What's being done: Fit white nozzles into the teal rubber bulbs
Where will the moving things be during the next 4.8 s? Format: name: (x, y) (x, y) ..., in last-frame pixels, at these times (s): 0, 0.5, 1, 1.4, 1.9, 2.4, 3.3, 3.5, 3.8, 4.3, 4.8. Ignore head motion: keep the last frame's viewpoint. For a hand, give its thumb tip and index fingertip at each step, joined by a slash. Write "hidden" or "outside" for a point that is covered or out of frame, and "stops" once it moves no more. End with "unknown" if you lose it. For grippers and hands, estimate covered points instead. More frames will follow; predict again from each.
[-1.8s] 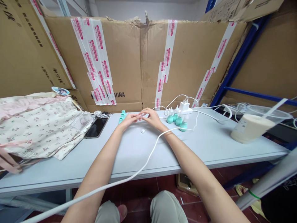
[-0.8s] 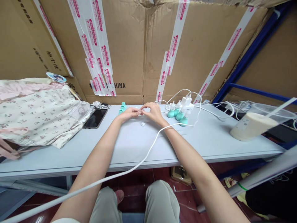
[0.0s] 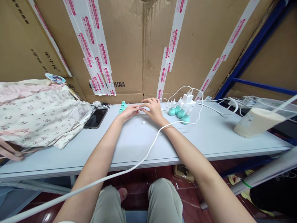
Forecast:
white nozzle tip: (143, 123) (143, 123) (143, 123) (143, 123) (143, 123) (143, 123) (144, 106) (144, 106) (144, 105) (145, 105) (145, 102)
right hand: (141, 108)/(139, 108) (142, 107)/(140, 106) (142, 107)/(140, 106) (141, 108)/(140, 107) (139, 109)/(139, 108) (139, 109)/(140, 102) (143, 107)/(144, 105) (144, 105)/(144, 105) (143, 106)/(145, 102) (144, 104)/(145, 103) (146, 102)/(146, 102)

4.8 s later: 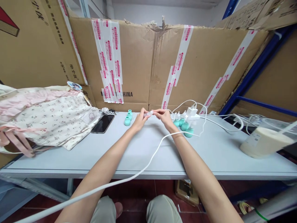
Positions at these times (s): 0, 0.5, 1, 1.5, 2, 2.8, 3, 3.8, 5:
teal rubber bulb: (127, 122) (127, 122) (127, 122) (127, 122) (132, 123) (139, 125) (139, 124) (143, 123) (143, 119)
translucent nozzle collar: (148, 115) (151, 118) (151, 123) (149, 118) (150, 115) (146, 121) (146, 122) (147, 124) (149, 120)
white nozzle tip: (151, 113) (153, 117) (154, 122) (151, 117) (153, 114) (149, 120) (149, 121) (150, 124) (151, 120)
left hand: (151, 116)/(147, 115) (152, 120)/(150, 119) (150, 125)/(152, 123) (151, 119)/(149, 115) (143, 119)/(138, 111) (137, 128)/(139, 124) (140, 127)/(141, 124) (149, 126)/(147, 124) (150, 122)/(147, 119)
right hand: (152, 113)/(152, 113) (153, 117)/(154, 118) (152, 123)/(154, 123) (151, 112)/(151, 115) (153, 111)/(153, 112) (149, 119)/(149, 119) (148, 120)/(148, 120) (150, 123)/(150, 124) (149, 119)/(149, 118)

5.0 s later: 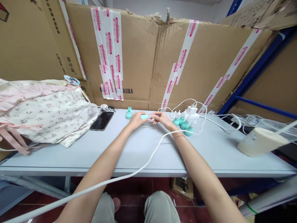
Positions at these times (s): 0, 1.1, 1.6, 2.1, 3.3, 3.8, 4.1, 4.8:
teal rubber bulb: (144, 117) (145, 117) (145, 117) (146, 120) hidden (154, 117) (155, 118) (153, 125)
white nozzle tip: (152, 118) (153, 117) (154, 117) (154, 119) (145, 113) (143, 115) (145, 117) (148, 114)
left hand: (151, 119)/(148, 117) (151, 121)/(149, 113) (151, 121)/(148, 114) (152, 122)/(151, 121) (146, 109)/(147, 110) (144, 115)/(144, 114) (146, 117)/(146, 116) (147, 112)/(146, 105)

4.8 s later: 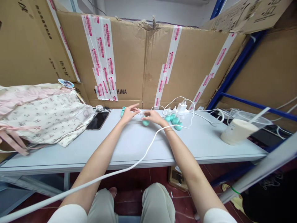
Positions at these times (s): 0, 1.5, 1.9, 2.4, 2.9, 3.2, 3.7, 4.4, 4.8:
teal rubber bulb: (146, 122) (166, 122) (169, 123) stops
translucent nozzle collar: (142, 116) (168, 115) (171, 117) stops
white nozzle tip: (141, 112) (169, 112) (172, 113) stops
white nozzle tip: hidden (139, 114) (139, 114) (137, 112) (136, 111) (135, 110) (128, 106) (137, 112) (141, 112)
left hand: (140, 110)/(139, 105) (121, 107)/(124, 106) (122, 107)/(124, 106) (121, 107)/(123, 105) (133, 109)/(131, 101) (135, 111)/(135, 109) (130, 108)/(129, 106) (138, 113)/(137, 110) (123, 106)/(122, 102)
right hand: (141, 119)/(142, 116) (167, 114)/(172, 114) (169, 115)/(173, 114) (144, 115)/(142, 109) (136, 110)/(136, 110) (136, 109)/(136, 108) (134, 113)/(134, 111) (137, 109)/(138, 109) (141, 114)/(140, 111)

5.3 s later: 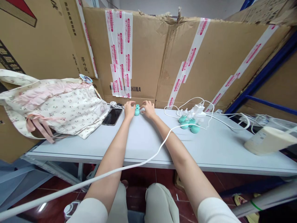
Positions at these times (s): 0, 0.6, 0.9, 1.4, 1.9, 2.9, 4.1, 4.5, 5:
translucent nozzle collar: (142, 110) (142, 106) (138, 99) (137, 99) (147, 103) (152, 113) stops
left hand: (134, 105)/(136, 102) (143, 105)/(143, 103) (139, 100)/(138, 96) (136, 97)/(137, 94) (147, 101)/(148, 100) (153, 113)/(152, 111) (154, 110)/(154, 109) stops
right hand: (141, 111)/(140, 109) (143, 103)/(142, 103) (146, 108)/(144, 109) (145, 113)/(144, 114) (145, 112)/(143, 114) (154, 112)/(152, 113) (156, 109)/(154, 110) (154, 110)/(154, 111) (154, 110)/(153, 107)

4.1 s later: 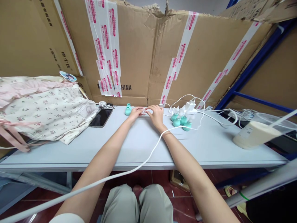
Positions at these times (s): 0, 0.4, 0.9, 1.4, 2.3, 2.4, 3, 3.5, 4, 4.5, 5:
translucent nozzle collar: (143, 111) (143, 113) (142, 110) (143, 112) (142, 110) (141, 110) (144, 109) (147, 110) (149, 110) (150, 110) (150, 118)
white nozzle tip: (150, 111) (150, 111) (150, 111) (150, 111) (150, 111) (150, 111) (150, 110) (150, 109) (151, 109) (152, 109) (152, 117)
left hand: (145, 109)/(145, 108) (146, 108)/(146, 110) (145, 107)/(145, 108) (146, 109)/(147, 110) (144, 108)/(145, 108) (143, 107)/(145, 107) (147, 108)/(147, 109) (150, 113)/(148, 110) (152, 112)/(151, 110) (151, 112)/(152, 110) (149, 119)/(150, 119)
right hand: (146, 108)/(145, 109) (145, 109)/(145, 110) (144, 109)/(144, 106) (144, 110)/(144, 108) (148, 108)/(148, 106) (154, 107)/(154, 105) (153, 109)/(152, 109) (152, 108)/(152, 108) (153, 107)/(153, 107) (153, 109)/(155, 109) (151, 117)/(151, 117)

